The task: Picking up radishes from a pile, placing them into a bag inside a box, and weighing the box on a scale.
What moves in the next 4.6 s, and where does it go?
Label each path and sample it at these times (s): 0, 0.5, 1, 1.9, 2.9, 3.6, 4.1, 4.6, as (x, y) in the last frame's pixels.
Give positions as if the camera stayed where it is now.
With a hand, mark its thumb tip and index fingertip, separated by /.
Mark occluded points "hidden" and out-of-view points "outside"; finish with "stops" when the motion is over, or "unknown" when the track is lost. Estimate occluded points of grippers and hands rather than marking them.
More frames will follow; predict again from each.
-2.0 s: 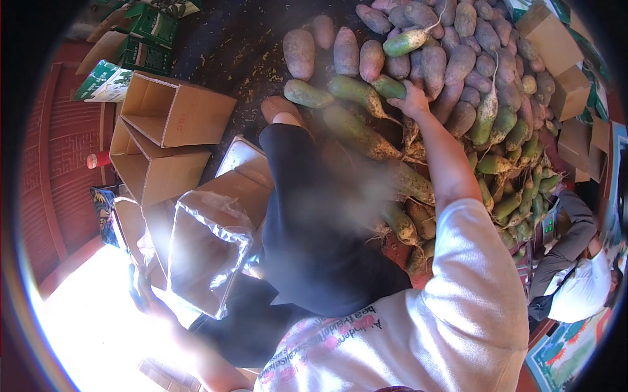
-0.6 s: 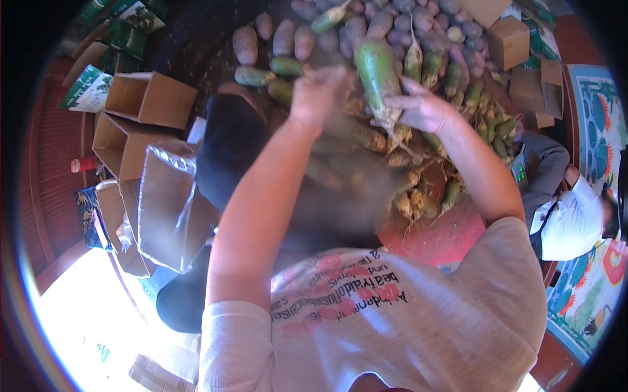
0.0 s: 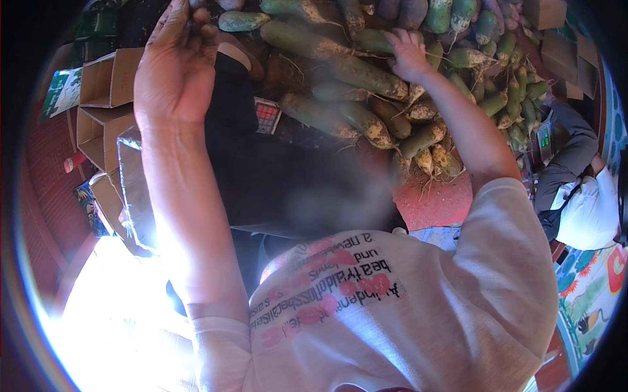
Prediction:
green radish with muddy root: (381, 42) (386, 54) stops
thick green radish: (365, 122) (363, 118) (416, 80) hidden hidden hidden hidden hidden
slender green radish: hidden (421, 71) (421, 71) (421, 71) (421, 71) (421, 71) (424, 66) (443, 75)
cardboard box lined with plastic bag: (139, 188) (139, 188) (139, 188) (139, 188) (159, 191) (165, 181) (145, 197) (145, 197)
left hand: (170, 15)/outside outside (384, 15)/(377, 4) (49, 185)/(52, 165) (131, 220)/(127, 212) (123, 215)/(118, 207) (115, 225)/(115, 216) (88, 160)/(89, 133)
right hand: (392, 63)/(387, 34) (374, 130)/(373, 99) (441, 61)/(387, 59) unknown

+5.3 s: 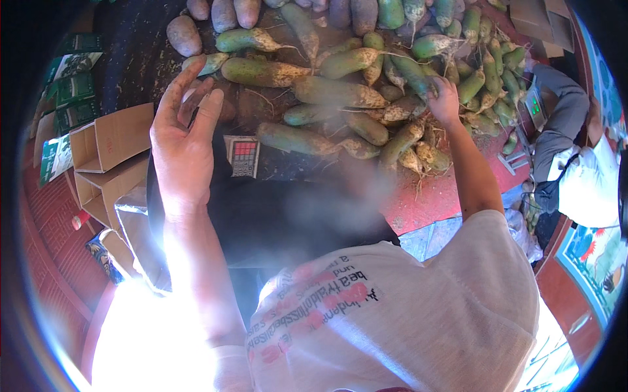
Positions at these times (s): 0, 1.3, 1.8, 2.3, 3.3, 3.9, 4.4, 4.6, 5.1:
large long green radish: (295, 138) (276, 137) (275, 107) (237, 127) (172, 128) (241, 161) (48, 194) (102, 287) (169, 256)
cardboard box lined with plastic bag: (142, 235) (142, 235) (142, 235) (142, 235) (142, 235) (142, 235) (142, 235) (163, 251) (171, 245)
left hand: (219, 91)/(205, 62) (154, 115)/(142, 98) (176, 92)/(171, 77) (190, 61)/(196, 53) (200, 92)/(134, 68) (175, 61)/(196, 42) (78, 266)/(71, 258) (128, 268)/(121, 262) (143, 263)/(139, 259)
right hand: (425, 94)/(428, 80) (311, 152)/(303, 123) (318, 85)/(304, 99) (329, 103)/(316, 53) (302, 106)/(305, 15) (345, 130)/(287, 140) unknown

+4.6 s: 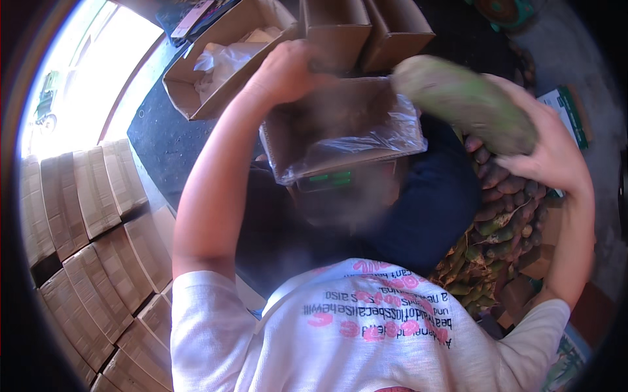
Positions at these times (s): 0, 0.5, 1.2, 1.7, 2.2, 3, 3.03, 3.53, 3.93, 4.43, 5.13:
large long green radish: (465, 103) (319, 130) (323, 128) (423, 90) (453, 218) (431, 233) (431, 233) (431, 233) (431, 233) hidden hidden
green radish with long white tail: (502, 227) (502, 227) (502, 227) (502, 227) (502, 227) (502, 227) (502, 227) (495, 218) (501, 226) (515, 255) (518, 231)
cardboard box lined with plastic bag: (341, 127) (338, 135) (332, 131) (336, 131) (324, 116) (334, 106) (332, 105) (335, 117) stops
left hand: (329, 71)/(325, 54) (314, 90)/(315, 82) (310, 84)/(307, 77) (318, 87)/(320, 73) (335, 139)/(336, 134) (325, 142)/(325, 140) (324, 141)/(324, 139) (322, 122)/(327, 90) (496, 128)/(500, 108) (510, 262)/(512, 238) (518, 218)/(512, 210)
right hand: (501, 159)/(486, 81) (346, 143)/(318, 114) (347, 145)/(327, 115) (470, 139)/(465, 78) (445, 241)/(464, 230) (430, 244)/(446, 232) (437, 242)/(453, 233) (483, 218)/(480, 230) (499, 231)/(493, 229) (523, 279)/(509, 265) (495, 248)/(513, 242)

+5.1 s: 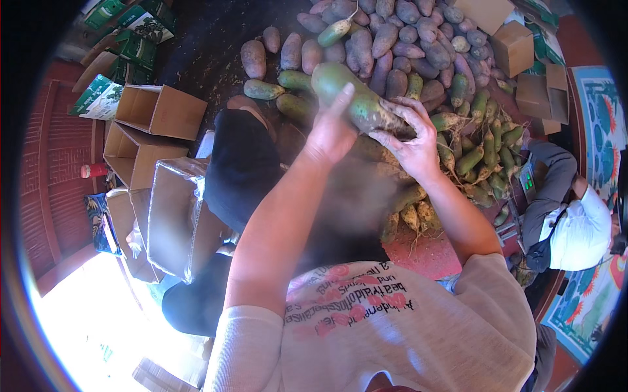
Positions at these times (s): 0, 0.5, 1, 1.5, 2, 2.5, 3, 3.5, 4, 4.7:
green radish with long white tail: (353, 98) (352, 93) (292, 15) (167, 235) (202, 227) (196, 224) (204, 233) hidden hidden hidden
cardboard box lined with plastic bag: (184, 218) (184, 218) (184, 218) (186, 223) (185, 226) (184, 230) (182, 231) (176, 218) (182, 204) (182, 204)
left hand: (345, 84)/(354, 77) (339, 77)/(336, 73) (171, 71)/(172, 66) (150, 228)/(149, 222) (151, 234)/(150, 230) (149, 234)/(149, 231) (151, 237)/(150, 233) (152, 235)/(151, 229) (150, 242)/(147, 233) (131, 238)/(134, 238)
right hand: (379, 133)/(389, 102) (373, 129)/(385, 73) (310, 35)/outside (175, 222)/(163, 214) (217, 216)/(195, 216) (212, 215)/(190, 211) (215, 220)/(200, 213) (200, 228)/(201, 223) (153, 238)/(156, 231) (380, 130)/(374, 108)

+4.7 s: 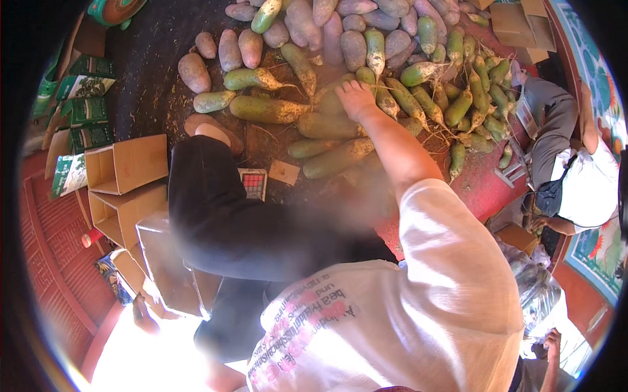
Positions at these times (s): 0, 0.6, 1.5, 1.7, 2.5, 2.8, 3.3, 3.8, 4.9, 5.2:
green radish with muddy root: (339, 99) (359, 109) (328, 114) (332, 143) (361, 176) stops
long green radish: (331, 125) (331, 125) (331, 125) (331, 125) (331, 125) (325, 124) (314, 129) (320, 126) stops
small green radish: (366, 79) (366, 79) (366, 79) (366, 79) (366, 79) (366, 79) (366, 79) (369, 81) (352, 125) (371, 107)
left hand: (142, 296)/(145, 293) (113, 269)/(110, 258) (264, 97)/(285, 83) (294, 130)/(302, 121) (206, 119)/(197, 104) (207, 118)/(197, 103) (189, 125)/(175, 110) (193, 126)/(180, 110) (256, 119)/(254, 105) (234, 119)/(232, 104)
right hand: (351, 105)/(338, 82) (370, 98)/(356, 112) (359, 156)/(357, 87) (347, 177)/(350, 128) (376, 170)/(372, 149) (340, 130)/(339, 105) (326, 137)/(321, 110) (357, 96)/(381, 89) (350, 149)/(362, 118) (367, 128)/(374, 108)

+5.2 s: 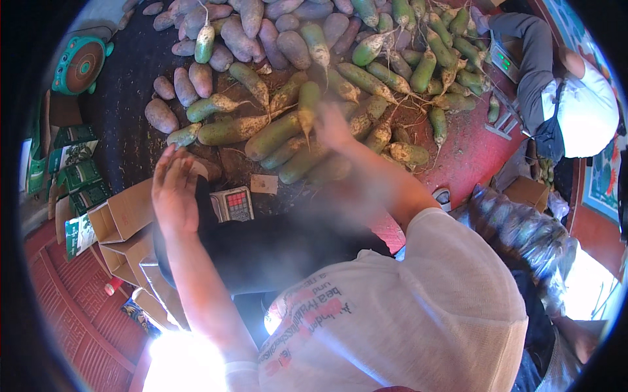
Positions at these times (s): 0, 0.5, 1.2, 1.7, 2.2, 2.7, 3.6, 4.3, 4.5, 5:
plump bright green radish: (369, 49) (369, 49) (364, 39) (378, 45) (327, 47) (169, 97) (137, 119) (103, 242) (109, 231) (97, 214)
left hand: (172, 163)/(170, 148) (97, 213)/(94, 196) (116, 279)/(108, 273) (119, 306)/(109, 304) (91, 269)/(78, 261) (128, 164)/(116, 140) (94, 282)/(89, 274) (106, 289)/(84, 266) (119, 285)/(80, 255) (92, 269)/(83, 234)
right hand: (320, 121)/(321, 98) (389, 104)/(401, 94) (364, 53)/(396, 56) (388, 39)/(386, 41) (335, 49)/(340, 28) (184, 136)/(165, 87) (142, 169)/(126, 107) (126, 260)/(77, 239) (134, 265)/(111, 215) (111, 212)/(71, 233)

